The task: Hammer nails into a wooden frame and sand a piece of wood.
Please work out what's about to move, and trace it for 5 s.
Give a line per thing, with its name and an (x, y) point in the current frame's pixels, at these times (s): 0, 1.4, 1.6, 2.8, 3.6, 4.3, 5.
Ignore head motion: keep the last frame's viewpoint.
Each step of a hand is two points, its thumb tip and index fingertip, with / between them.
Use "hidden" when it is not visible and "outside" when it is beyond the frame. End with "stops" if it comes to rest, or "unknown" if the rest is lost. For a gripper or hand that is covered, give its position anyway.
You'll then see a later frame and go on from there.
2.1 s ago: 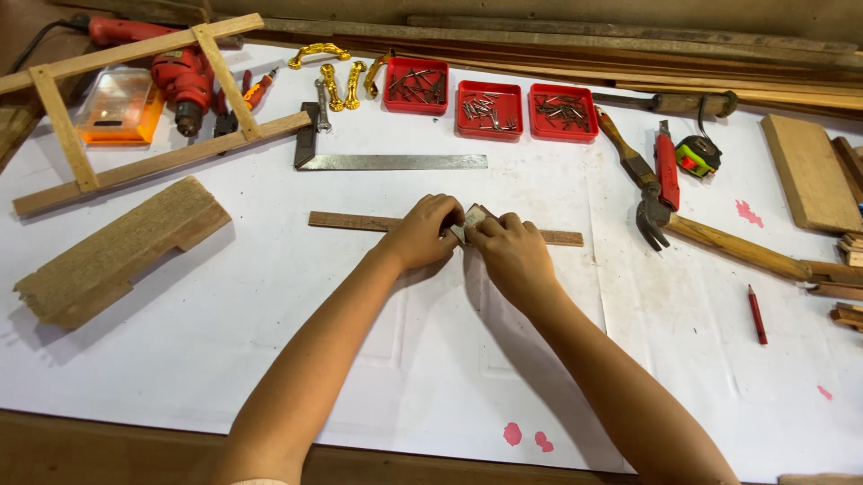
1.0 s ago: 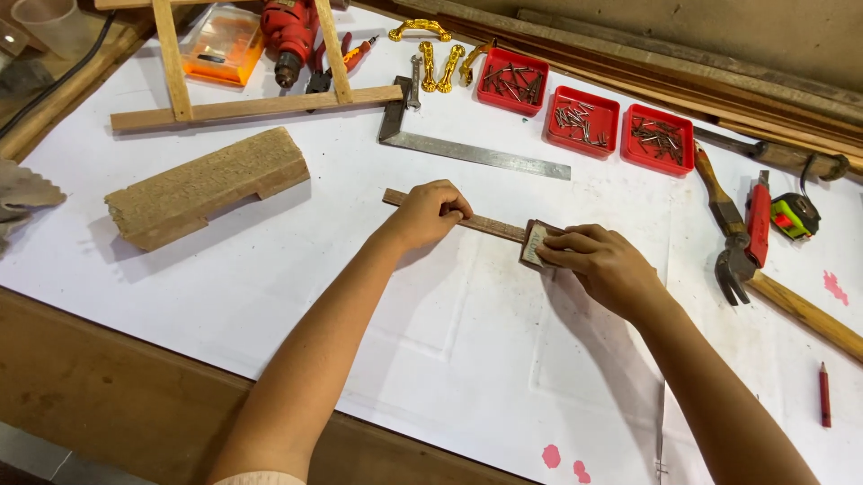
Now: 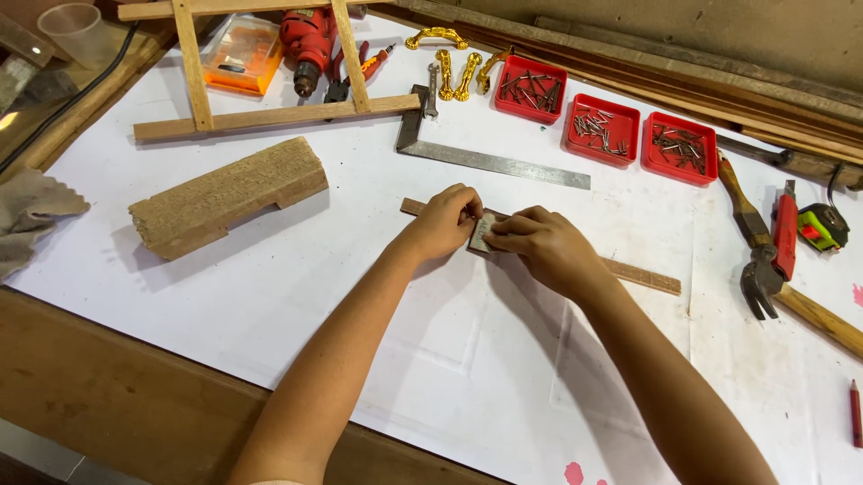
folded piece of sandpaper: (491, 233) (453, 225) (423, 210) (473, 234) (471, 230) (508, 242) (553, 254)
left hand: (472, 220)/(476, 216) (403, 215)/(414, 190) (403, 215)/(413, 189) (397, 216)/(416, 200) (388, 208)/(427, 202) (394, 209)/(423, 205) (489, 229)/(486, 225)
right hand: (514, 247)/(487, 237) (473, 236)/(450, 229) (448, 223)/(424, 217) (496, 246)/(467, 236) (498, 238)/(465, 233) (535, 254)/(502, 244) (574, 270)/(547, 256)

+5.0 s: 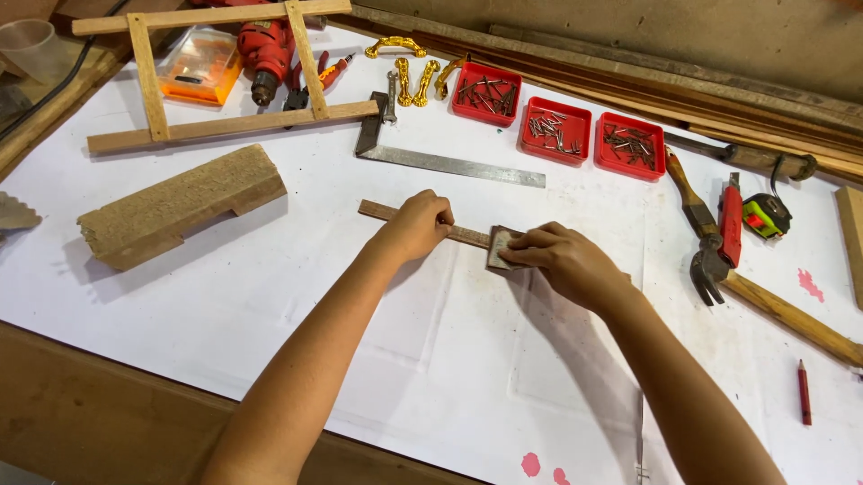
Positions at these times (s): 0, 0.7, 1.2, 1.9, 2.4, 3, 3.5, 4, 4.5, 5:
folded piece of sandpaper: (507, 249) (474, 237) (501, 243) (554, 258) (587, 265) (569, 253) (600, 265) (609, 269) (579, 266) (563, 257)
left hand: (448, 228)/(445, 224) (444, 226)/(444, 225) (454, 229)/(449, 223) (488, 239)/(496, 236) (525, 251)/(527, 243) (542, 253)/(545, 243) (542, 259)/(563, 250) (545, 259)/(553, 249) (538, 256)/(544, 242) (531, 256)/(541, 245)
right hand: (528, 263)/(501, 252) (499, 249)/(471, 240) (523, 257)/(498, 245) (577, 276)/(549, 260) (610, 280)/(581, 267) (593, 268)/(564, 255) (623, 285)/(596, 269) (628, 287)/(601, 272) (606, 280)/(576, 267) (583, 273)/(555, 261)

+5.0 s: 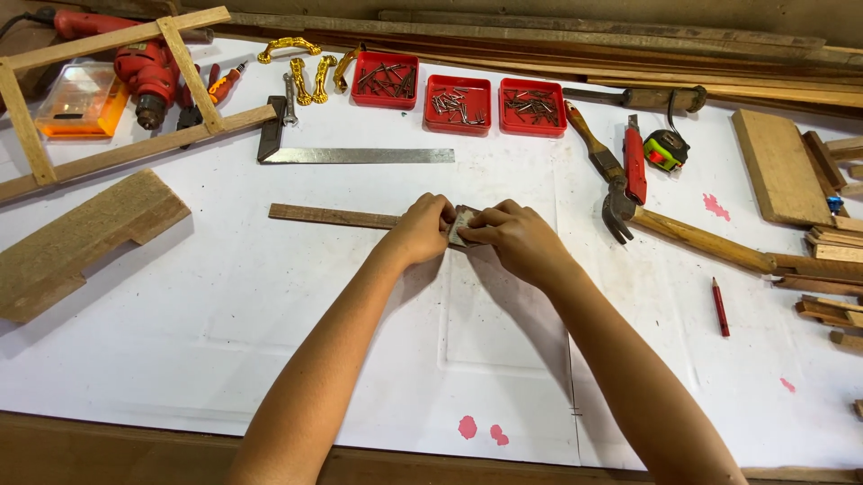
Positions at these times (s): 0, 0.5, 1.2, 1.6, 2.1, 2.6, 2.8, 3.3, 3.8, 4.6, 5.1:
folded piece of sandpaper: (467, 228) (504, 237) (462, 235) (487, 224) (535, 248) (510, 240) (526, 244) (490, 236) (520, 245) (475, 235) (423, 231)
left hand: (443, 233)/(451, 220) (421, 234)/(434, 223) (413, 234)/(427, 222) (420, 223)/(429, 217) (492, 249)/(493, 231) (492, 248)/(490, 237) (487, 246)/(485, 234) (474, 246)/(490, 217) (472, 239)/(492, 203) (417, 241)/(420, 227) (410, 238)/(408, 204)
right hand: (489, 239)/(460, 233) (524, 250)/(498, 241) (484, 247)/(457, 239) (510, 242)/(482, 227) (563, 261)/(534, 250) (532, 257)/(506, 245) (551, 255)/(526, 246) (512, 251)/(489, 242) (543, 254)/(517, 250) (499, 245)/(473, 239) (449, 246)/(420, 237)

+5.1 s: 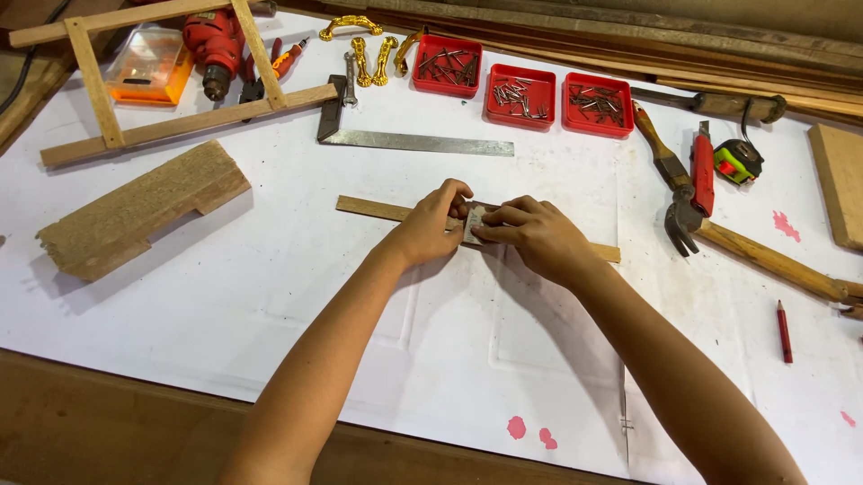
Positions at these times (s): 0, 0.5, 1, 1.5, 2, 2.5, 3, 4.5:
folded piece of sandpaper: (481, 225) (530, 236) (474, 229) (431, 224) (453, 231) (409, 220) (401, 218) (367, 214)
left hand: (465, 230)/(466, 196) (461, 231)/(470, 203) (450, 232)/(459, 215) (389, 223)/(398, 210) (384, 221)/(391, 211) (385, 223)/(393, 210) (346, 210)/(351, 199) (335, 215)/(341, 186)
right hand: (507, 242)/(478, 231) (552, 251)/(526, 243) (505, 239)/(471, 233) (456, 234)/(427, 230) (482, 239)/(450, 237) (436, 233)/(406, 228) (432, 222)/(397, 221) (401, 218)/(365, 219)

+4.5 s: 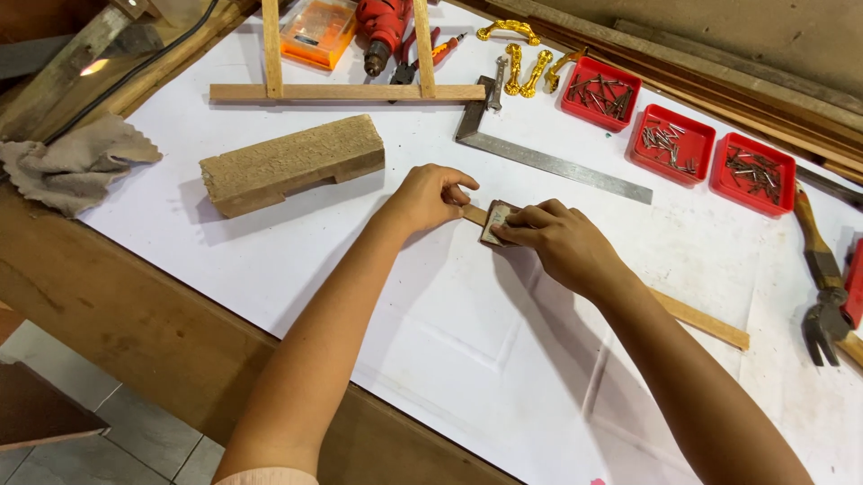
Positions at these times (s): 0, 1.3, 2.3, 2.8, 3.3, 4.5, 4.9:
thin flat wooden strip: (593, 271) (603, 291) (606, 290) (598, 289) (603, 286) (592, 282) (590, 278)
folded piece of sandpaper: (500, 225) (631, 298) (591, 282) (568, 273) (496, 237) (541, 261) (558, 264)
left hand: (461, 215)/(475, 187) (569, 285)/(574, 267) (568, 278)/(567, 263) (478, 233)/(484, 225) (477, 232)/(472, 218) (455, 223)/(470, 222) (540, 252)/(531, 245)
right hand: (534, 239)/(496, 229) (654, 321)/(629, 297) (621, 304)/(587, 285) (599, 290)/(565, 277) (529, 255)/(496, 243) (571, 278)/(536, 261) (587, 286)/(555, 267)

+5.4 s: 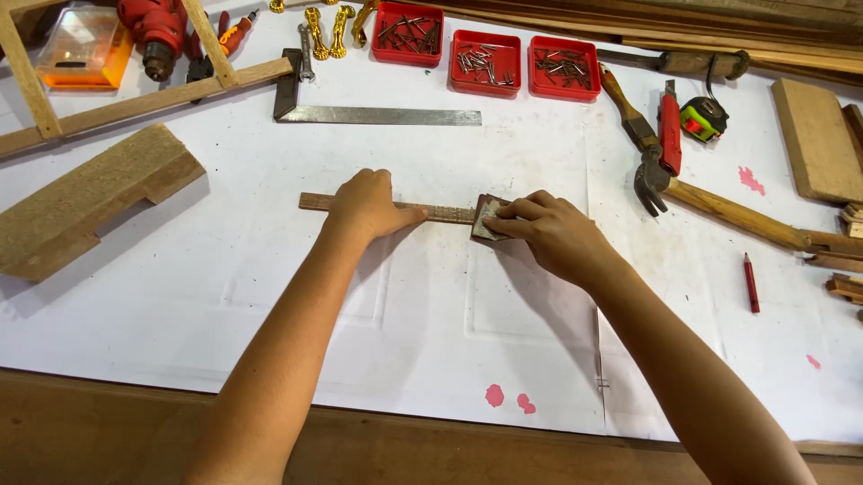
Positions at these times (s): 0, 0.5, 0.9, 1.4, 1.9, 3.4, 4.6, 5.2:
folded piece of sandpaper: (492, 220) (484, 215) (513, 214) (578, 224) (551, 220) (571, 216) (506, 210) (445, 208)
left hand: (425, 217)/(383, 196) (431, 217)/(394, 204) (484, 228)/(488, 213) (492, 228)/(489, 216) (508, 227)/(498, 212) (514, 225)/(509, 213) (424, 213)/(427, 200) (407, 213)/(412, 199)
right hand: (522, 230)/(486, 221) (514, 232)/(481, 216) (541, 237)/(506, 218) (603, 243)/(572, 226) (577, 243)/(546, 221) (576, 242)/(565, 215) (531, 229)/(500, 213) (464, 236)/(444, 211)

